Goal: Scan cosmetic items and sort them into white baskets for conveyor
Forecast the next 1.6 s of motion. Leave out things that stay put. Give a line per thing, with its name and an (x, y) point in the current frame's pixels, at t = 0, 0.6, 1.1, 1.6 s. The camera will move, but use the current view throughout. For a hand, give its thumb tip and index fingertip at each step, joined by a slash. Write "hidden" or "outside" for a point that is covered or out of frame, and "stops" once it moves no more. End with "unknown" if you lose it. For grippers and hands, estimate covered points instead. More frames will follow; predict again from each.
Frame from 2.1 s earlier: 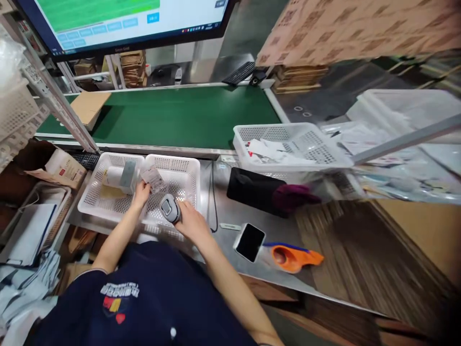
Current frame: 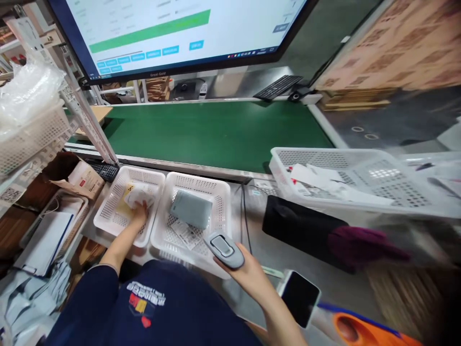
grey handheld barcode scanner: (225, 250) (242, 261) (247, 258) (211, 235)
yellow flat packet: (130, 201) (174, 196) (187, 227) (187, 227)
small translucent labelled packet: hidden hidden (137, 191) (141, 183)
left hand: (145, 208)/(142, 203) (147, 203)/(150, 193) (131, 190)/(129, 193) (134, 181)/(136, 180)
right hand: (215, 254)/(219, 249) (228, 263)/(234, 255) (232, 260)/(239, 253) (205, 242)/(208, 235)

